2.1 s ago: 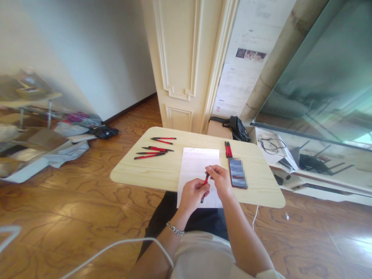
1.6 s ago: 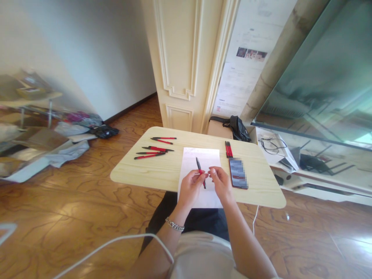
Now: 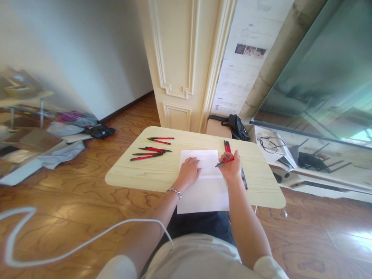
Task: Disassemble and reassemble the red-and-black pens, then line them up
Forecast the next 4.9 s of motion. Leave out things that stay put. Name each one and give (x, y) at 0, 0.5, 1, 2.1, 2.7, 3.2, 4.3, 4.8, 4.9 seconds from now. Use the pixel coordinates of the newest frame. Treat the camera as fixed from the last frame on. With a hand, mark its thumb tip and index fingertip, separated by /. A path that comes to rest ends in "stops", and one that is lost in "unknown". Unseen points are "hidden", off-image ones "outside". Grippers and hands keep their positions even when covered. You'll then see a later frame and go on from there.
red-and-black pen: (227, 161) (216, 156) (212, 157) (224, 162) (230, 162) (219, 167) (235, 146) (234, 150) (233, 150)
left hand: (201, 169)/(201, 161) (201, 171)/(200, 163) (201, 171)/(201, 163) (201, 167)/(201, 160) (207, 179)/(208, 176) (210, 173)/(212, 169) (211, 172)/(208, 169) (203, 174)/(201, 172) (202, 175)/(200, 172)
right hand: (237, 149)/(226, 155) (209, 153)/(210, 155) (206, 158)/(205, 159) (229, 153)/(223, 155) (244, 153)/(230, 156) (228, 163)/(222, 161) (234, 153)/(234, 150) stops

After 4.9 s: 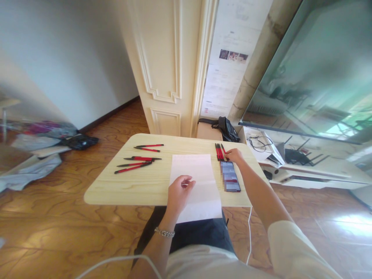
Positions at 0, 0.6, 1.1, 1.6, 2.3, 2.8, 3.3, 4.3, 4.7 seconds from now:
red-and-black pen (barrel): (133, 167) (133, 167) (133, 167) (133, 167) (132, 170) (137, 175) (185, 176) (188, 183) (188, 183)
left hand: (194, 182)/(192, 179) (188, 187)/(189, 182) (189, 186)/(189, 181) (188, 183)/(188, 179) (127, 173)/(129, 171) (133, 183)/(133, 184) (184, 183)/(184, 182) (172, 185)/(171, 187) (168, 186)/(168, 187)
right hand: (225, 155)/(226, 155) (223, 154)/(224, 154) (223, 154)/(224, 154) (224, 152)/(224, 153) (209, 186)/(208, 183) (204, 191)/(202, 183) (202, 191)/(201, 184) (206, 184)/(203, 182) (187, 173)/(193, 176)

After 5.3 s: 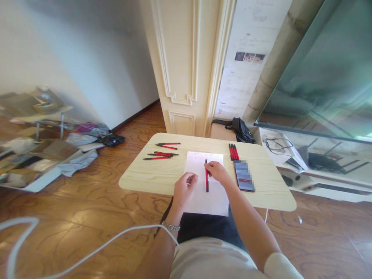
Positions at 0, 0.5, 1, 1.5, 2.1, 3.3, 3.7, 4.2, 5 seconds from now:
red-and-black pen (barrel): (207, 177) (207, 180) (208, 177) (207, 185) (207, 188) (207, 189) (207, 189) (207, 190) (199, 196)
left hand: (198, 177)/(197, 177) (210, 173)/(211, 177) (212, 175)/(210, 178) (210, 177)/(209, 180) (210, 179)/(211, 181) (211, 181)/(212, 182) (211, 181)/(212, 181) (211, 181)/(212, 180) (203, 187)/(205, 183)
right hand: (205, 164)/(206, 172) (209, 169)/(205, 169) (210, 162)/(207, 167) (212, 163)/(205, 165) (210, 166)/(206, 167) (209, 168)/(208, 170) (209, 168)/(208, 167) (212, 168)/(207, 169) (203, 158)/(204, 159)

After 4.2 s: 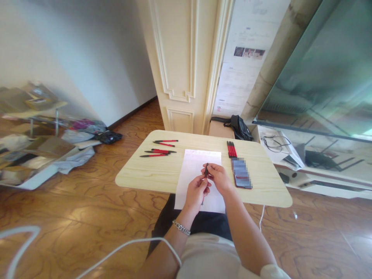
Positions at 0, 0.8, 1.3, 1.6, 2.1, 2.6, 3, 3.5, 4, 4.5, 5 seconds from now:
red-and-black pen (barrel): (204, 188) (196, 194) (189, 194) (191, 194) (194, 195) (193, 195) (195, 194) (197, 195) (197, 196) (200, 198) (202, 199)
black pen tip section: hidden (202, 162) (194, 164) stops
thin pen ink refill: hidden (199, 175) (190, 176) (192, 176) (196, 177) (195, 177) (197, 175) (205, 166) (205, 169) stops
left hand: (208, 179)/(210, 178) (200, 184)/(202, 180) (191, 182)/(194, 179) (194, 182)/(196, 178) (199, 184)/(200, 181) (197, 184)/(199, 180) (199, 183)/(201, 179) (201, 185)/(203, 181) (200, 185)/(202, 180) (203, 183)/(199, 183) (206, 184)/(201, 186)
right hand: (209, 166)/(205, 167) (201, 156)/(201, 157) (192, 162)/(195, 164) (198, 163)/(197, 167) (202, 162)/(203, 168) (202, 166)/(204, 168) (201, 171)/(201, 176) (206, 162)/(207, 167) (205, 164)/(207, 168) (203, 180)/(199, 182) (205, 183)/(201, 184)

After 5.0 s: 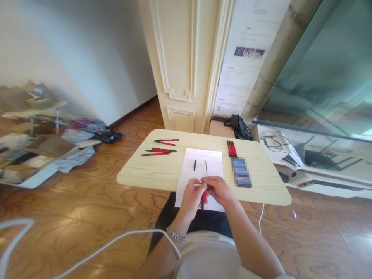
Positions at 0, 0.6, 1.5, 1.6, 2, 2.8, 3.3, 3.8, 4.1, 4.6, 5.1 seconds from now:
red-and-black pen (barrel): (203, 197) (201, 195) (204, 187) (205, 187) (215, 169) (215, 168) (215, 168) (213, 167) (212, 166) (205, 184) (199, 185)
left hand: (207, 182)/(202, 184) (204, 182)/(202, 180) (205, 179)/(204, 178) (205, 179)/(205, 177) (201, 184)/(202, 178) (204, 184)/(205, 179) (205, 185)/(205, 183) (207, 184)/(206, 182) (206, 180)/(206, 176) (207, 181)/(207, 174) (201, 180)/(204, 179)
right hand: (205, 181)/(201, 182) (210, 165)/(209, 168) (206, 187)/(206, 187) (207, 185)/(207, 185) (216, 167)/(216, 168) (222, 168)/(222, 170) (213, 163)/(216, 166) unknown

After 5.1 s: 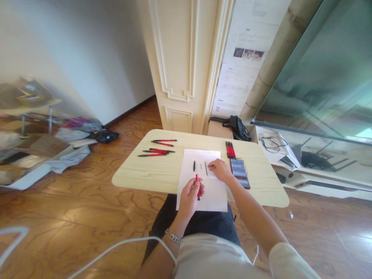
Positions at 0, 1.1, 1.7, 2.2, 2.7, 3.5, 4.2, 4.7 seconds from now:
thin pen ink refill: (206, 168) (206, 168) (206, 168) (206, 166) (211, 165) (203, 172) (201, 175) (194, 171)
right hand: (211, 168)/(208, 167) (208, 176)/(203, 177) (208, 165)/(209, 167) (208, 164)/(209, 165) (211, 160)/(210, 160) (206, 168)/(204, 168) (203, 172)/(202, 172) (201, 164)/(202, 166)

